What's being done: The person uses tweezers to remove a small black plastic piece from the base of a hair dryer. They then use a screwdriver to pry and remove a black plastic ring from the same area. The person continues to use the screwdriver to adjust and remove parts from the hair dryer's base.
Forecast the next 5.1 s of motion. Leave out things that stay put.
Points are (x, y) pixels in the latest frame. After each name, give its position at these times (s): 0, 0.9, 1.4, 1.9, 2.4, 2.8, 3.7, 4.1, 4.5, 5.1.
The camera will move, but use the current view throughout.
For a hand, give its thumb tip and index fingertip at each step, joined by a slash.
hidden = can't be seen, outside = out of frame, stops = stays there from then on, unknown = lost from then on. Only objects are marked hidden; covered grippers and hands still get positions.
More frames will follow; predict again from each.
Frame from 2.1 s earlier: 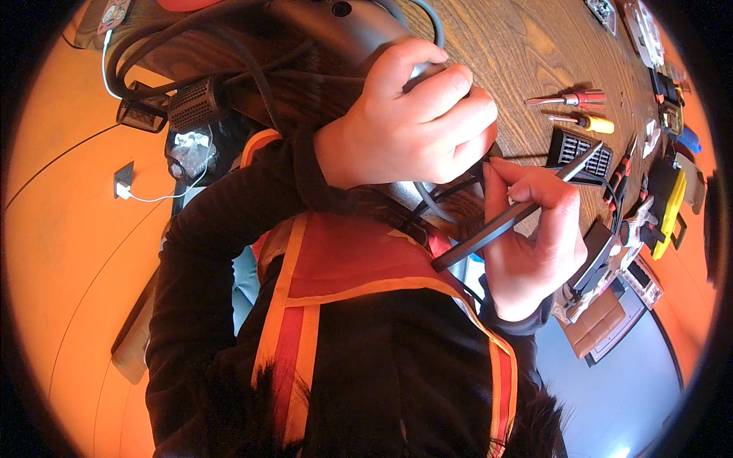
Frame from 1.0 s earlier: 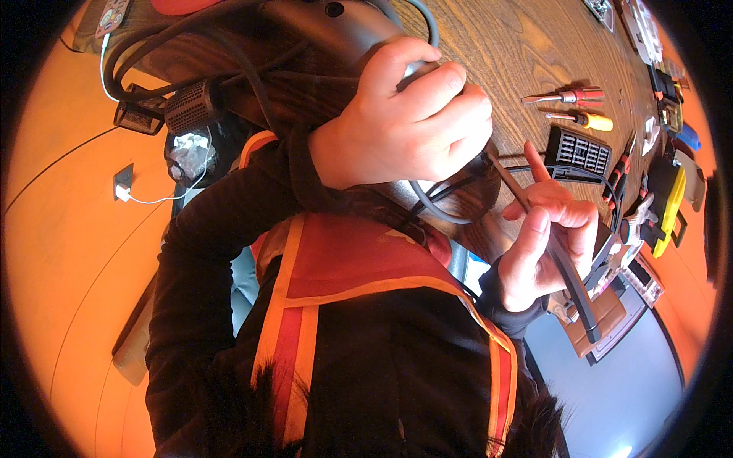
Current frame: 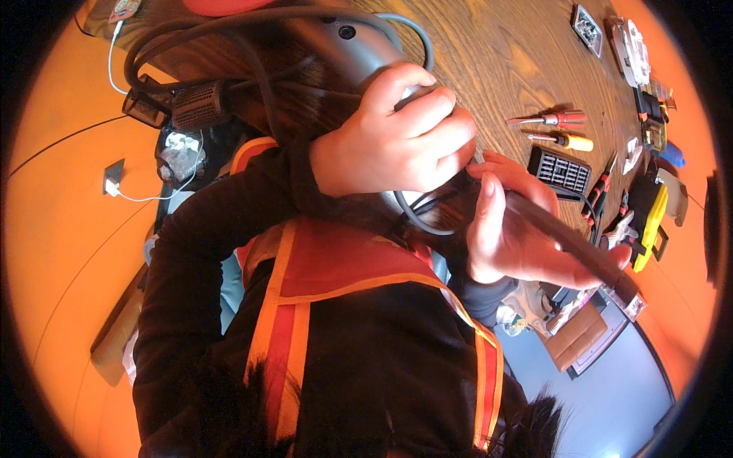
grey precision screwdriver: (555, 230) (546, 243) (536, 246) (543, 243) (546, 235) (550, 232) (548, 236) (547, 230) (541, 236) (545, 225)
right hand: (466, 178)/(488, 159) (519, 246)/(596, 264) (527, 277)/(608, 359) (535, 248)/(608, 256) (529, 238)/(625, 274) (522, 237)/(620, 245) (493, 224)/(547, 199) (488, 221)/(550, 211) stops

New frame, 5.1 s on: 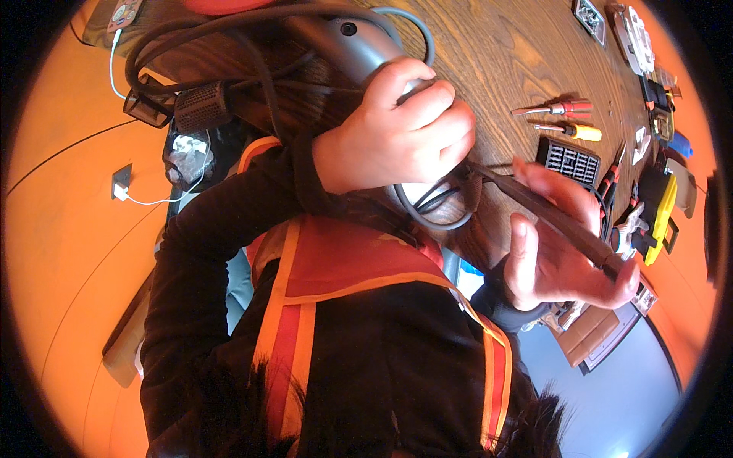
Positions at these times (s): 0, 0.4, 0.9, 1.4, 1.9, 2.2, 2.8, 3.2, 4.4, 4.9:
grey precision screwdriver: (553, 218) (554, 214) (545, 232) (537, 237) (552, 224) (548, 222) (547, 220) (548, 213) (548, 219) (549, 212)
right hand: (497, 211)/(560, 200) (508, 210)/(570, 201) (506, 218)/(570, 213) (502, 216)/(563, 208) (500, 205)/(534, 175) (493, 201)/(518, 171) (514, 206)/(549, 169) (506, 202)/(546, 167) (499, 197)/(558, 167) (497, 201)/(551, 165)

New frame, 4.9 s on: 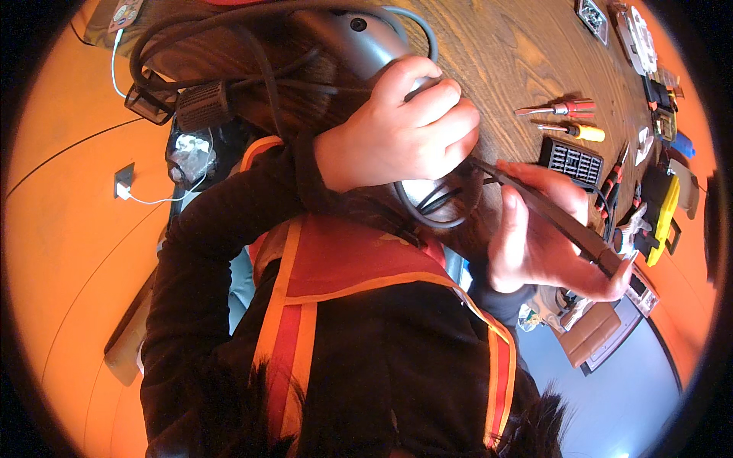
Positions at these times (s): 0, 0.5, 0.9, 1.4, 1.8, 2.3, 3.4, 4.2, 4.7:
grey and pink hair dryer: (377, 52) (370, 50) (362, 50) (330, 39) (325, 27) (368, 23) (410, 33) (424, 49) (426, 51)
grey precision screwdriver: (552, 213) (550, 223) (559, 235) (509, 212) (502, 180) (525, 274) (511, 234) (465, 229) (476, 217)
left hand: (442, 137)/(458, 124) (440, 136)/(461, 121) (436, 135)/(455, 119) (426, 119)/(438, 107) (426, 105)/(438, 95) (446, 124)/(457, 117) (449, 65)/(421, 26) (448, 77)/(441, 48) (453, 80)/(432, 42)
right hand: (500, 201)/(555, 166) (516, 211)/(568, 173) (515, 233)/(567, 198) (477, 228)/(516, 190) (466, 191)/(518, 187) (500, 236)/(551, 274) (522, 237)/(561, 243) (488, 247)/(456, 221) (486, 231)/(477, 201)

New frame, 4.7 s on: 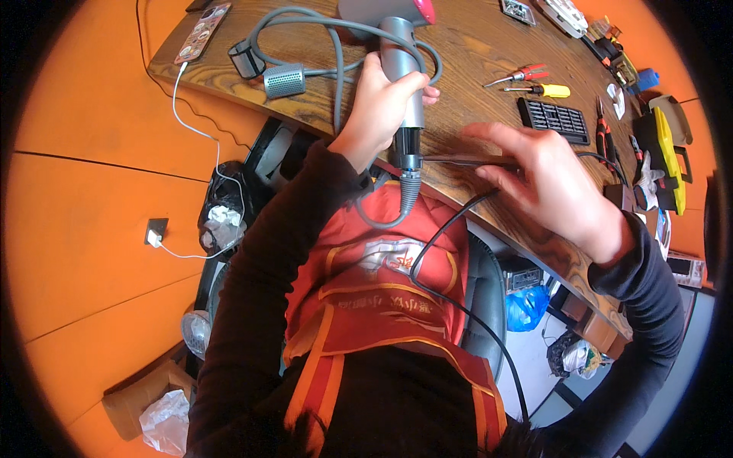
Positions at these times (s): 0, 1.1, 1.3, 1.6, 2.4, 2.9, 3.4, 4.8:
grey and pink hair dryer: (401, 63) (397, 64) (390, 62) (397, 62) (398, 89) (406, 94) (396, 95) (417, 80)
grey precision screwdriver: (479, 160) (491, 154) (519, 147) (522, 190) (509, 200) (532, 215) (531, 222) (527, 206)
left hand: (424, 74)/(404, 60) (419, 73)/(407, 58) (404, 61)/(408, 54) (404, 60)/(420, 48) (397, 56)/(420, 53) (409, 70)/(433, 59) (417, 96)/(433, 41) (416, 27)/(438, 42)
right hand: (493, 171)/(472, 144) (517, 165)/(492, 146) (544, 170)/(528, 142) (527, 222)/(524, 186) (441, 249)/(471, 225) (467, 264)/(495, 242) (461, 272)/(491, 245) (463, 257)/(496, 240)

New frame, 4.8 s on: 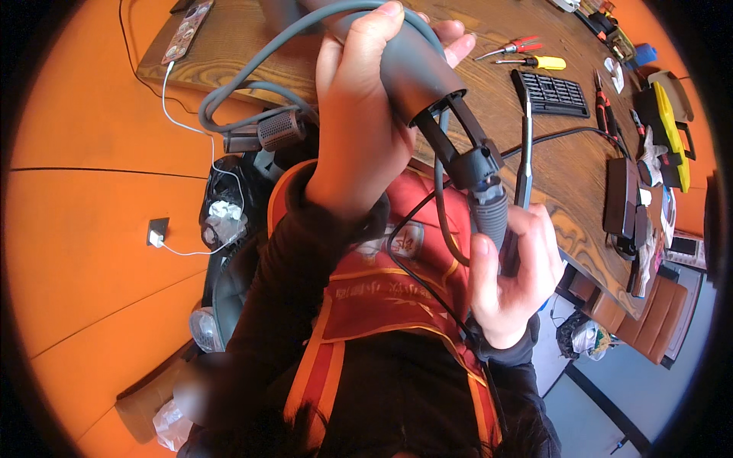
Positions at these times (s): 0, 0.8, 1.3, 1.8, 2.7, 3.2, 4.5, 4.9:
grey and pink hair dryer: (395, 52) outside outside outside outside outside outside outside
grey precision screwdriver: (525, 177) hidden hidden hidden (587, 100) (570, 100) (569, 46) (515, 28)
left hand: outside/(415, 12) outside outside outside outside outside outside outside

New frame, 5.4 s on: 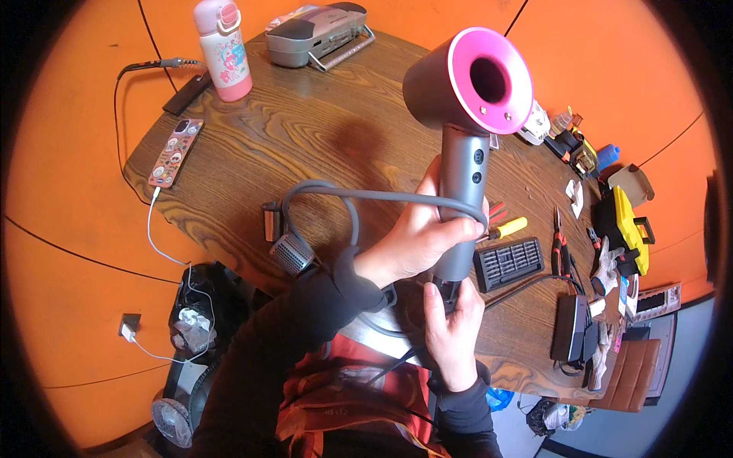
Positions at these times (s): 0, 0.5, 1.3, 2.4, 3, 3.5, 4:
grey and pink hair dryer: (464, 166) (453, 171) (414, 150) (416, 155) (416, 156) (417, 159) (408, 163)
grey precision screwdriver: hidden hidden (559, 186) (555, 171) (508, 223) (498, 225) (493, 229)
left hand: (480, 225)/(468, 166) (470, 215)/(463, 165) (432, 166)/(431, 170) (439, 165)/(440, 171) (442, 165)/(437, 171) (445, 170)/(439, 170) (437, 192)/(409, 211)
right hand: (425, 289)/(438, 274) (426, 290)/(436, 280) (547, 196)/(548, 193) (539, 188)/(541, 186) (487, 247)/(485, 246) (475, 252)/(475, 249) (470, 250)/(470, 251)

